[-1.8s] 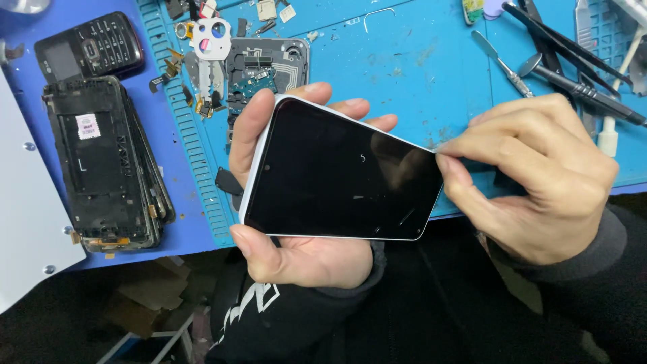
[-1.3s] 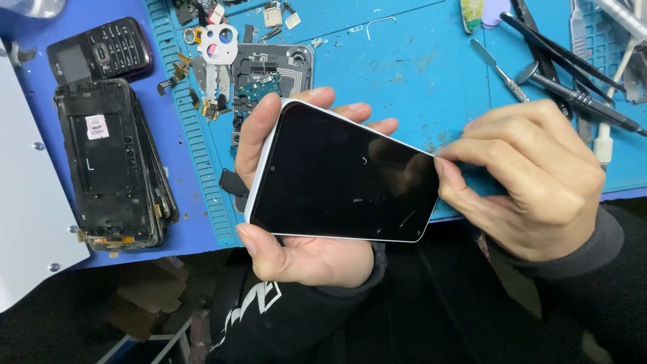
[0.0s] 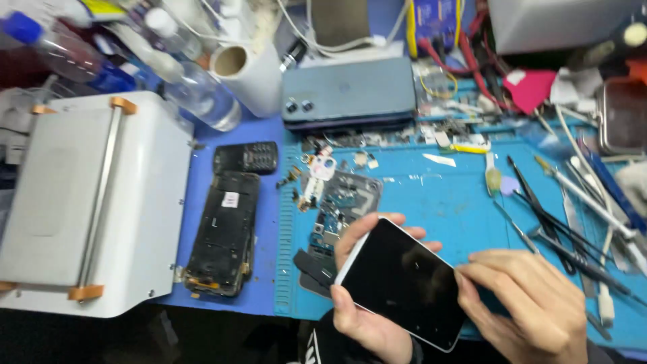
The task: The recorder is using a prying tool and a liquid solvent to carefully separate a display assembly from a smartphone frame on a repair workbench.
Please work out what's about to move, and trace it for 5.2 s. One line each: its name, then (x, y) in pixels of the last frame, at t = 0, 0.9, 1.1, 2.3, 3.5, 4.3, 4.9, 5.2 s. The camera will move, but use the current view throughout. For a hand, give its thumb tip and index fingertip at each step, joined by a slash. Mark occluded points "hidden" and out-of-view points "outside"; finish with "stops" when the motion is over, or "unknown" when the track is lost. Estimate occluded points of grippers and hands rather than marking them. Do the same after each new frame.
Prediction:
white-framed smartphone with black screen: (402, 283) (399, 287) (399, 287) (387, 269) (377, 273) (380, 274) (388, 271) (388, 266)
left hand: (327, 294)/(365, 218) (322, 286)/(366, 213) (322, 286)/(367, 213) (323, 287)/(352, 225) (313, 297)/(358, 231) (313, 299)/(364, 235) (320, 291)/(358, 227) (321, 283)/(352, 220)
right hand: (460, 275)/(467, 265) (467, 283)/(473, 272) (469, 285)/(474, 275) (448, 271)/(448, 265) (420, 252)/(419, 248) (427, 260)/(424, 252) (518, 251)/(526, 252) (529, 260)/(522, 242)

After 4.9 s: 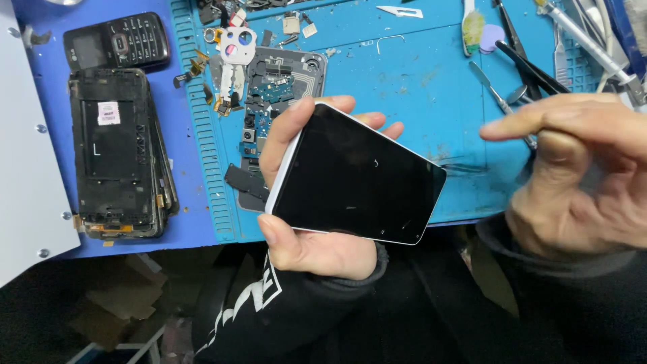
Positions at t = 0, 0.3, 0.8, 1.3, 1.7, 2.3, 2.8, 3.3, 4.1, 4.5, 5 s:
white-framed smartphone with black screen: (354, 176) (353, 168) (356, 161) (350, 162) (352, 162) (351, 165) stops
double-edge razor blade: hidden hidden (450, 158) (434, 153) (435, 153) (446, 154) (434, 153) stops
left hand: (253, 223)/(304, 114) (252, 213)/(294, 104) (251, 204)/(298, 103) (247, 208)/(301, 108) (251, 205)/(306, 105) (248, 210)/(303, 108) (249, 209)/(306, 108) (249, 208)/(302, 107) (250, 214)/(305, 117) (251, 205)/(306, 118) (251, 201)/(305, 117)
right hand: (540, 123)/(550, 124) (539, 133)/(534, 109) (468, 164)/(476, 133) (448, 157)/(447, 148) (447, 154)/(448, 145) (453, 159)/(454, 149) (440, 156)/(447, 148) (440, 159)/(444, 147) (439, 164)/(444, 154) stops

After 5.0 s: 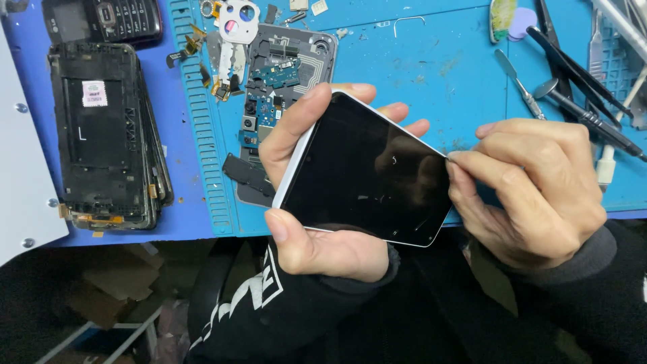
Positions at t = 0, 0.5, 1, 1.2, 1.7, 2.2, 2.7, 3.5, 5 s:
left hand: (260, 212)/(317, 115) (260, 216)/(323, 117) (257, 211)/(319, 112) (264, 211)/(322, 116) (260, 216)/(325, 117) (256, 221)/(324, 118) (258, 222)/(317, 103) (259, 230)/(328, 119) (261, 225)/(331, 117)
right hand: (456, 165)/(460, 157) (457, 162)/(458, 154) (463, 170)/(462, 161) (464, 169)/(464, 160) (460, 158)/(461, 156) (463, 166)/(463, 160) (462, 169)/(461, 162) (446, 152)/(448, 151) (465, 174)/(464, 162)

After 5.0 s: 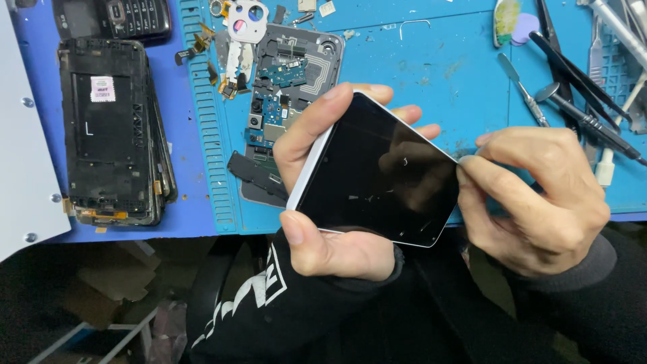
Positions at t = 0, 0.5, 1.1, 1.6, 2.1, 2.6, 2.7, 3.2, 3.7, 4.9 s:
white-framed smartphone with black screen: (376, 173) (371, 173) (369, 174) (363, 177) (371, 174) (389, 175) (389, 176) (403, 181) (413, 207) (407, 207)
double-edge razor blade: hidden hidden hidden hidden (491, 142) (529, 142) (532, 146) (564, 163) (501, 190) (507, 187)
left hand: (267, 218)/(334, 115) (262, 214)/(332, 112) (265, 212)/(334, 115) (261, 223)/(328, 116) (269, 211)/(325, 111) (289, 210)/(328, 108) (293, 206)/(333, 108) (321, 223)/(340, 123) (321, 254)/(347, 137) (309, 259)/(352, 133)
right hand: (464, 172)/(464, 160) (464, 170)/(464, 160) (457, 166)/(456, 157) (446, 152)/(446, 143) (504, 148)/(510, 135) (544, 146)/(550, 140) (545, 146)/(552, 139) (539, 168)/(564, 146) (496, 199)/(505, 187) (497, 200)/(505, 193)

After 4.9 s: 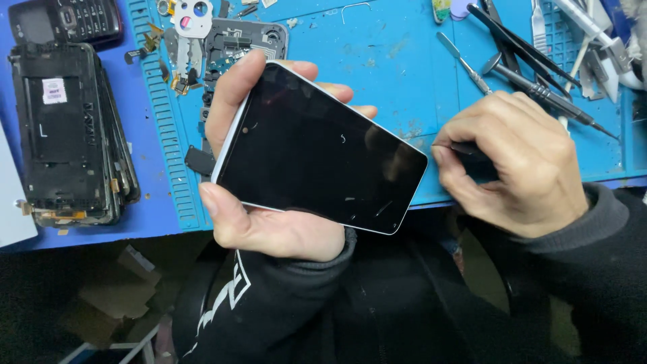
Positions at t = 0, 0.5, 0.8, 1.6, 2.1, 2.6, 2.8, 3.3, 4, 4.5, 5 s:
white-framed smartphone with black screen: (318, 153) (318, 144) (320, 137) (312, 129) (309, 133) (310, 139) (310, 138) (308, 147) (320, 181) (316, 185) (316, 186)
double-edge razor blade: (463, 150) (468, 113) stops
small thin dark prying blade: hidden hidden hidden (426, 136) (421, 137) (418, 140) (421, 139) (417, 134) (414, 127) (384, 111) (390, 111)
left hand: (195, 198)/(260, 82) (186, 165)/(242, 72) (191, 136)/(242, 61) (198, 168)/(244, 80) (190, 175)/(246, 87) (194, 184)/(246, 90) (194, 184)/(250, 92) (178, 186)/(239, 65) (192, 192)/(269, 57) (196, 195)/(271, 52) (190, 197)/(270, 42)
right hand: (441, 156)/(445, 145) (532, 136)/(573, 95) (485, 143)/(488, 132) (430, 141)/(435, 127) (427, 145)/(430, 129) (425, 151)/(426, 134) (423, 144)/(425, 133) (429, 137)/(430, 125) (424, 133)/(427, 122) (391, 114)/(399, 103) (401, 116)/(410, 105)

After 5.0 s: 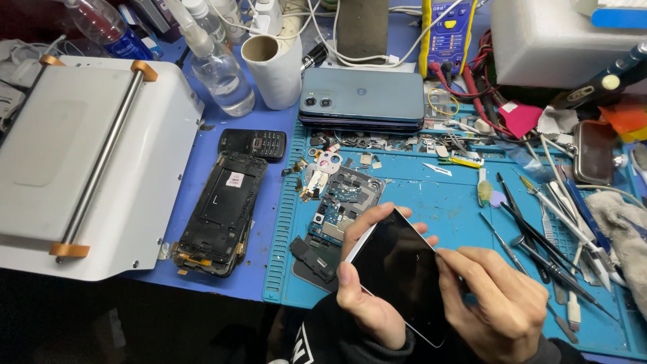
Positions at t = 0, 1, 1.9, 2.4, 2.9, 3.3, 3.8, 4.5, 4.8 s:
white-framed smartphone with black screen: (398, 277) (402, 272) (408, 273) (408, 275) (406, 275) (404, 277) (393, 267) (393, 260) (394, 258)
small thin dark prying blade: (437, 253) (464, 282) (465, 276) (467, 280) (463, 280) (462, 283) (457, 286) (451, 284) (451, 283)
left hand: (337, 262)/(385, 207) (331, 262)/(378, 204) (338, 261)/(384, 204) (337, 263)/(383, 206) (337, 264)/(383, 207) (337, 263)/(380, 208) (327, 264)/(364, 218) stops
right hand: (442, 258)/(449, 250) (470, 290)/(471, 279) (473, 286)/(476, 273) (472, 285)/(477, 279) (469, 285)/(476, 279) (465, 286)/(474, 282) (461, 287)/(466, 283) (457, 287)/(459, 280) (455, 289)/(458, 280)

